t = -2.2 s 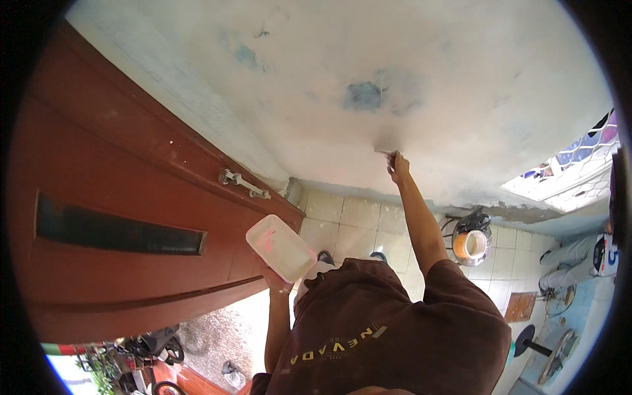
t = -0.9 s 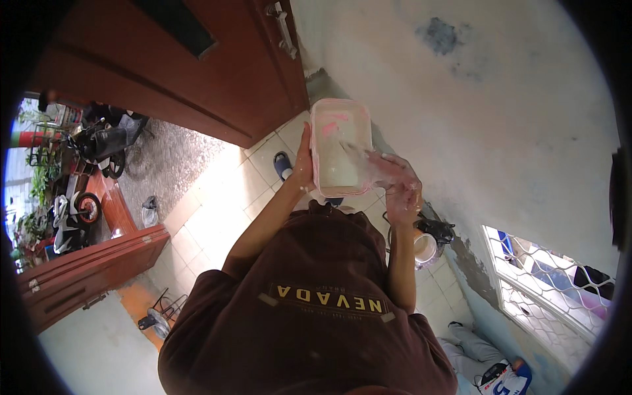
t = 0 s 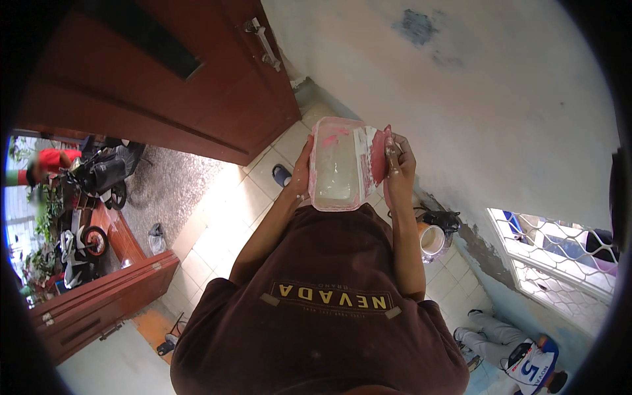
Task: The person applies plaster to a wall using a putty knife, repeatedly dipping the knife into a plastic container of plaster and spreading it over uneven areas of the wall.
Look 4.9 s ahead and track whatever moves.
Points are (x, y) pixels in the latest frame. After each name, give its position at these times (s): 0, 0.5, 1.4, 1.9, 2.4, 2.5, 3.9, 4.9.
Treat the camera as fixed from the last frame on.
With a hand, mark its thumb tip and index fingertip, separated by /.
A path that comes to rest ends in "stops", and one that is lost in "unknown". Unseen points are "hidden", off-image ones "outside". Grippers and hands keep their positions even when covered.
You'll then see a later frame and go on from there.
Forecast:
pink plastic plaster container: (339, 164) (339, 170) (326, 159) (322, 142) (334, 160) (335, 161) (350, 156) (342, 142)
red putty knife: (373, 157) (369, 149) (395, 87) (364, 153) (375, 154) (379, 154) (377, 139) (409, 101)
left hand: (308, 137)/(335, 137) (313, 140)/(339, 141) (294, 132)/(322, 130) (289, 125)/(320, 120) (305, 135)/(331, 134) (305, 135)/(333, 134) (326, 129)/(346, 131) (310, 127)/(339, 123)
right hand: (388, 144)/(383, 136) (391, 130)/(388, 128) (417, 90)/(417, 83) (381, 150)/(375, 152) (391, 161)/(389, 151) (395, 160)/(392, 147) (392, 123)/(392, 130) (420, 118)/(425, 115)

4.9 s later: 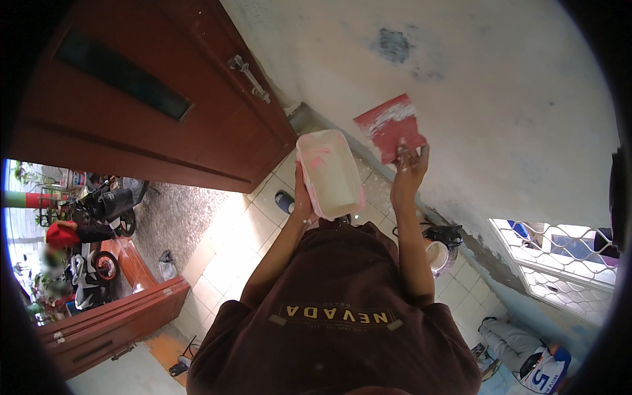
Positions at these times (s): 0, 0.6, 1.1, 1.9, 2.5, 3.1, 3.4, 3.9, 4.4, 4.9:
pink plastic plaster container: (330, 174) (352, 185) (352, 190) (313, 175) (317, 172) (330, 168) (329, 165) (331, 164) (338, 160) (333, 156)
red putty knife: (391, 126) (381, 160) (382, 168) (341, 169) (327, 173) (351, 163) (341, 159) (353, 154) (361, 149) (346, 152)
left hand: (297, 162)/(326, 154) (330, 167)/(356, 165) (328, 176)/(351, 174) (280, 168)/(313, 155) (289, 163)/(320, 146) (299, 158)/(325, 141) (302, 157)/(329, 140) (304, 155)/(333, 137) (305, 152)/(338, 134) (306, 149)/(332, 136)
right hand: (403, 143)/(408, 138) (388, 173)/(396, 172) (390, 183)/(399, 178) (353, 174)/(357, 163) (338, 174)/(338, 157) (359, 167)/(359, 150) (352, 167)/(352, 145) (361, 155)/(363, 133) (373, 154)/(373, 133) (345, 159)/(344, 139)

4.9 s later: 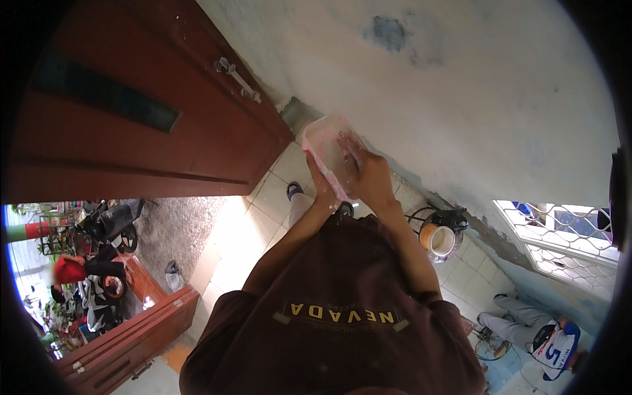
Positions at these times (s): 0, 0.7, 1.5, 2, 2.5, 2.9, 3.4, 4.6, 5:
pink plastic plaster container: (335, 156) (306, 118) (282, 111) (288, 118) (293, 115) (273, 102) (286, 109) (308, 104) (309, 84)
red putty knife: (349, 152) (314, 97) (295, 112) (309, 121) (358, 132) (359, 66) (363, 63) (449, 46) (398, 24)
left hand: (306, 151)/(331, 135) (284, 106)/(315, 99) (265, 91)/(305, 93) (274, 100)/(307, 106) (275, 98)/(302, 100) (254, 98)/(274, 92) (267, 109)/(286, 100) (286, 100)/(307, 90) (283, 76)/(306, 71)
right hand: (348, 160)/(346, 138) (327, 103)/(334, 83) (305, 113)/(315, 102) (319, 127)/(313, 117) (355, 146)/(353, 136) (373, 77)/(366, 68) (387, 73)/(380, 67) (462, 78)/(452, 60) (418, 33)/(406, 26)

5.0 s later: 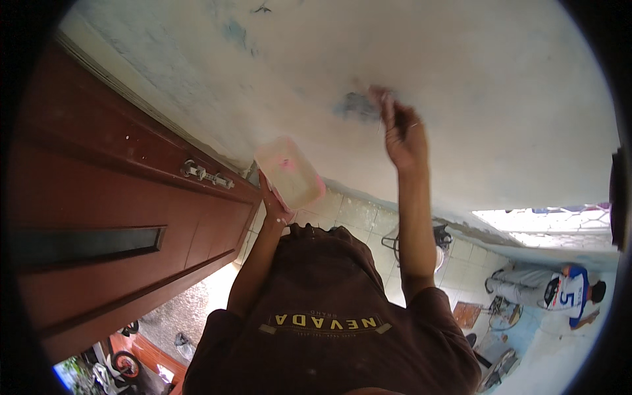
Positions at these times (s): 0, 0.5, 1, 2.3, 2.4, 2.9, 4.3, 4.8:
pink plastic plaster container: (290, 173) (270, 176) (269, 182) (261, 182) (261, 181) (268, 186) (256, 188) (262, 187)
red putty knife: (378, 96) (393, 164) (342, 144) (394, 137) (392, 117) (401, 157) (442, 104) (338, 140)
left hand: (262, 169)/(284, 157) (245, 166)/(266, 156) (248, 168)/(269, 161) (241, 172)/(261, 163) (242, 172)/(263, 164) (246, 175)/(266, 168) (235, 180)/(255, 172) (235, 179)/(258, 169)
right hand: (401, 105)/(387, 96) (395, 161)/(392, 163) (347, 145)/(336, 146) (413, 129)/(402, 129) (420, 118)/(409, 117) (403, 165)/(407, 161) (417, 121)/(429, 99) (342, 154)/(341, 136)

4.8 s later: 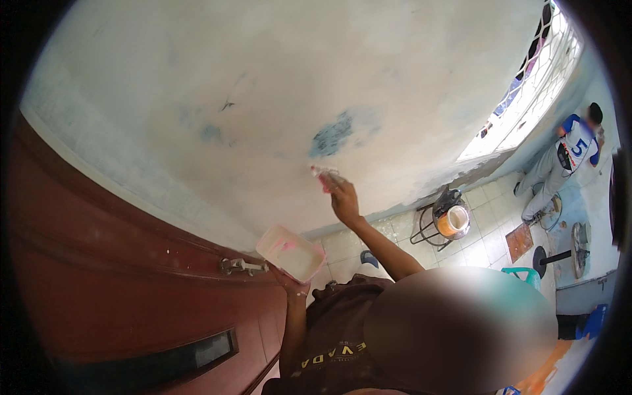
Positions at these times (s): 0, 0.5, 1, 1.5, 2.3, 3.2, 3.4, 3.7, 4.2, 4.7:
red putty knife: (324, 177) (318, 145) (426, 41) (319, 162) (339, 127) (411, 77) (325, 126) (316, 186) (324, 151) (387, 164)
left hand: (265, 261)/(278, 243) (270, 254)/(282, 238) (271, 258)/(282, 241) (271, 255)/(283, 239) (272, 255)/(283, 239) (273, 269)/(282, 254) (273, 272)/(283, 258) (272, 271)/(283, 256) stops
right hand: (334, 185)/(324, 171) (321, 160)/(317, 145) (416, 59)/(418, 45) (335, 165)/(327, 154) (359, 133)/(353, 121) (402, 97)/(409, 83) (334, 144)/(333, 129) (328, 193)/(323, 182) (322, 170)/(324, 161) (381, 170)/(383, 169)

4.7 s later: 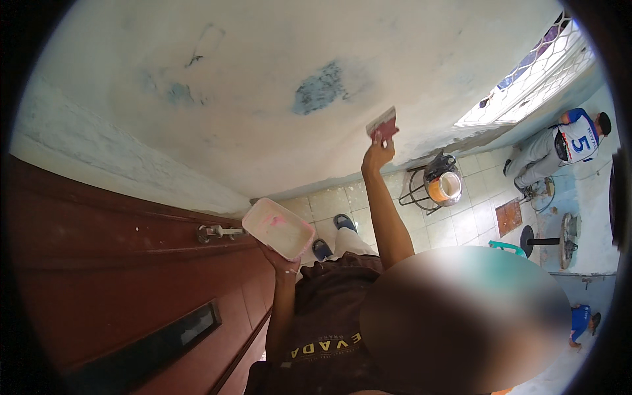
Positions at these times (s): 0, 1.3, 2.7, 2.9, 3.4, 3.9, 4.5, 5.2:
pink plastic plaster container: (278, 229) (264, 225) (268, 218) (268, 217) (264, 220) (267, 220) (271, 223) (275, 228)
red putty knife: (383, 125) (277, 130) (330, 133) (327, 95) (301, 134) (371, 129) (356, 55) (324, 95)
left hand: (258, 234)/(270, 218) (244, 232)/(259, 215) (247, 225)/(258, 208) (246, 223)/(259, 206) (241, 227)/(252, 208) (242, 229)/(255, 209) (246, 230)/(258, 211) (251, 231)/(262, 214)
right hand: (376, 132)/(378, 131) (285, 136)/(281, 136) (351, 124)/(346, 129) (343, 91)/(332, 88) (325, 124)/(318, 126) (376, 126)/(374, 128) (384, 62)/(373, 60) (352, 93)/(346, 92)

